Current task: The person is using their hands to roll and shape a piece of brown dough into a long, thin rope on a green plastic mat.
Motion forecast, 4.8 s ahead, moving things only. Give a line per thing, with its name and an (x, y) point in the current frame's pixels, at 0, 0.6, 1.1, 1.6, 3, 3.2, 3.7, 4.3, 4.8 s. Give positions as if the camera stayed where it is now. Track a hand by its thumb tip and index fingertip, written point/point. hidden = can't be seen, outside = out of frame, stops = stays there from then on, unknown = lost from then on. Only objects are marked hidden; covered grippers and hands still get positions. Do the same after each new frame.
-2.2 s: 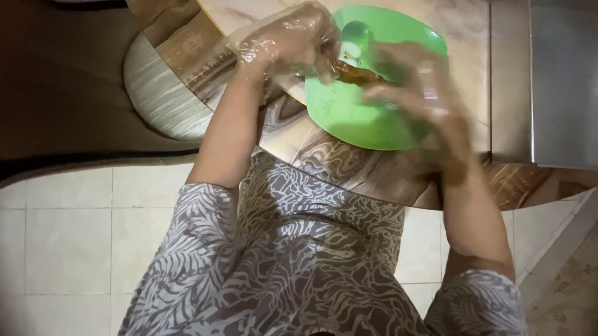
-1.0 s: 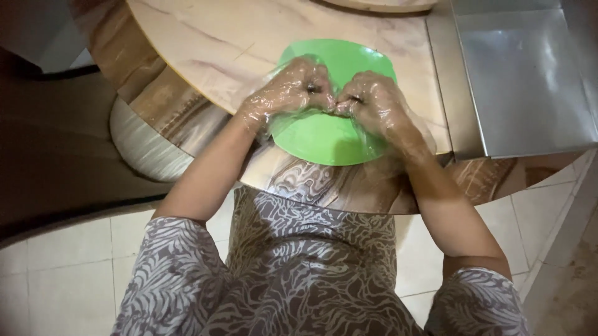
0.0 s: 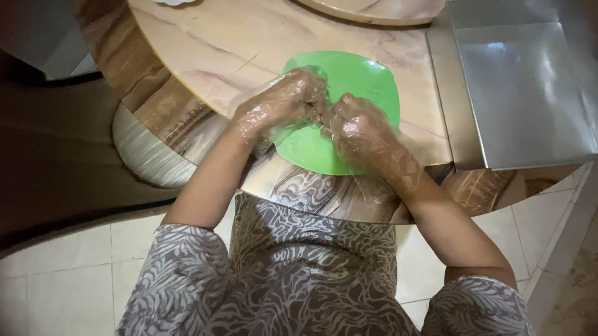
left hand: (319, 116)/(319, 112) (310, 122)/(311, 114) (309, 126)/(316, 96) (339, 126)/(338, 120) (319, 129)/(328, 105) (322, 112)/(326, 104) (320, 102)/(322, 102) (330, 116)/(327, 104) (322, 122)/(322, 110)
right hand: (324, 125)/(329, 125) (308, 144)/(308, 113) (321, 130)/(320, 105) (324, 133)/(341, 116) (363, 118)/(358, 100) (334, 123)/(341, 108) (331, 127)/(332, 102) (338, 119)/(333, 100) (346, 122)/(348, 113)

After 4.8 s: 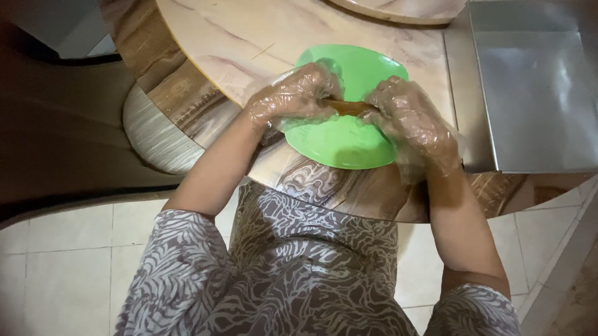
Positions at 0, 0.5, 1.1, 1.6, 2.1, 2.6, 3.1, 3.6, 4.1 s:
brown dough: (350, 107) (334, 108) (335, 104) (343, 108) (338, 109) (331, 111) (332, 112) (340, 111) (343, 108)
left hand: (336, 113)/(336, 101) (316, 110)/(317, 100) (313, 111)/(314, 98) (332, 109)/(332, 103) (329, 106)/(328, 104) (323, 103)/(328, 94) (323, 110)/(322, 108) (325, 106)/(326, 102) (341, 118)/(337, 109)
right hand: (359, 115)/(362, 106) (345, 112)/(349, 97) (345, 110)/(349, 101) (366, 91)/(366, 79) (368, 117)/(363, 89) (344, 108)/(329, 101) (345, 109)/(330, 102) (357, 101)/(347, 96) (351, 111)/(347, 105)

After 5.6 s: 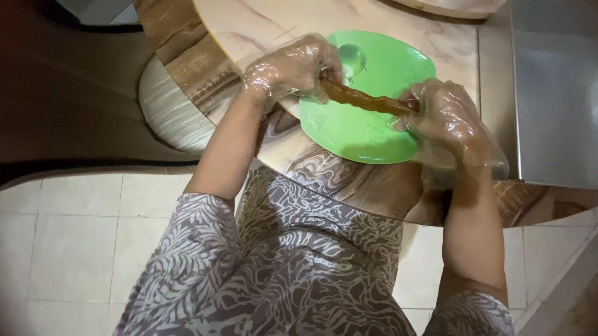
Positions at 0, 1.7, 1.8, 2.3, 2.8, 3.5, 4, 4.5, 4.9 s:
left hand: (323, 100)/(336, 86) (363, 100)/(373, 91) (357, 111)/(367, 98) (355, 105)/(354, 94) (329, 105)/(338, 88) (328, 102)/(336, 87) (364, 114)/(373, 99) (344, 114)/(352, 96) (340, 93)/(344, 89)
right hand: (395, 124)/(398, 106) (382, 95)/(363, 75) (360, 115)/(363, 85) (357, 106)/(363, 104) (396, 132)/(400, 115) (397, 123)/(399, 112) (363, 117)/(370, 97) (369, 128)/(377, 103) (381, 102)/(380, 109)

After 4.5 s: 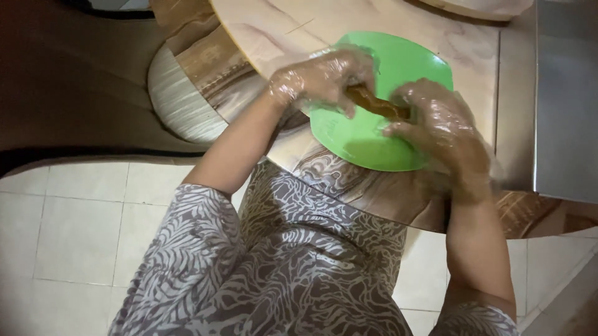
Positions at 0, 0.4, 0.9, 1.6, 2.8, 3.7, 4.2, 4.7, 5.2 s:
brown dough: (377, 105) (378, 101) (378, 106) (375, 104) (383, 110) (381, 96) (394, 79) (386, 77) (388, 76)
left hand: (355, 114)/(365, 96) (353, 93)/(357, 88) (370, 96)/(369, 88) (348, 108)/(358, 90) (334, 89)/(341, 89) (366, 108)/(371, 100) (390, 82)/(383, 85) (372, 98)/(386, 77) (381, 82)/(379, 85)
right hand: (380, 129)/(390, 103) (395, 104)/(393, 110) (387, 113)/(390, 103) (393, 121)/(400, 111) (425, 126)/(419, 121) (379, 107)/(381, 100) (397, 85)/(389, 88) (392, 99)/(387, 89) (400, 84)/(393, 88)

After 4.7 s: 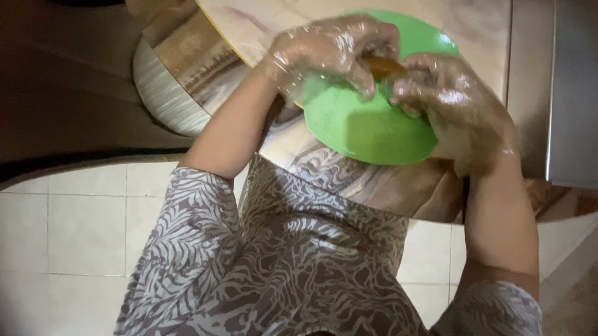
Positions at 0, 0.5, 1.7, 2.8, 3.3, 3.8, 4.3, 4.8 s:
left hand: (372, 91)/(386, 67) (382, 74)/(379, 76) (388, 79)/(375, 77) (372, 76)/(365, 75) (378, 73)/(368, 73) (367, 76)/(360, 69) (372, 68)/(363, 68) (378, 76)/(372, 82)
right hand: (394, 93)/(388, 80) (402, 75)/(394, 78) (388, 86)/(385, 85) (383, 93)/(393, 73) (388, 87)/(391, 73) (388, 87)/(390, 74) (390, 83)/(392, 72) (405, 69)/(398, 59)

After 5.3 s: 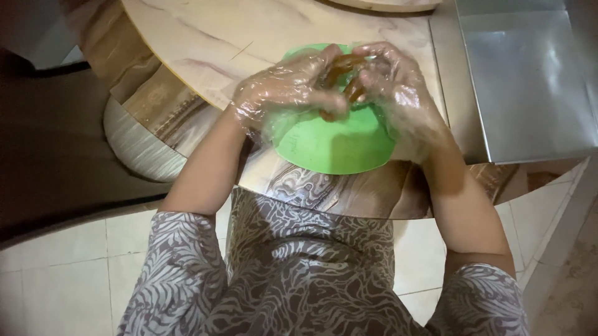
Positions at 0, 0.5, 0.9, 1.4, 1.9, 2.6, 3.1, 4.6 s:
brown dough: (344, 73) (339, 100) (334, 101) (334, 104) (336, 103) (336, 104) (334, 109) (330, 109)
left hand: (349, 105)/(356, 80) (321, 116)/(352, 72) (314, 110)/(311, 94) (320, 113)/(317, 101) (323, 126)/(319, 97) (342, 117)/(329, 107) (327, 109)/(320, 104) (306, 115)/(308, 101)
right hand: (357, 75)/(351, 57) (345, 123)/(333, 64) (337, 124)/(345, 89) (345, 109)/(351, 101) (337, 123)/(338, 103) (330, 111)/(340, 102) (344, 111)/(344, 105) (339, 127)/(340, 99)

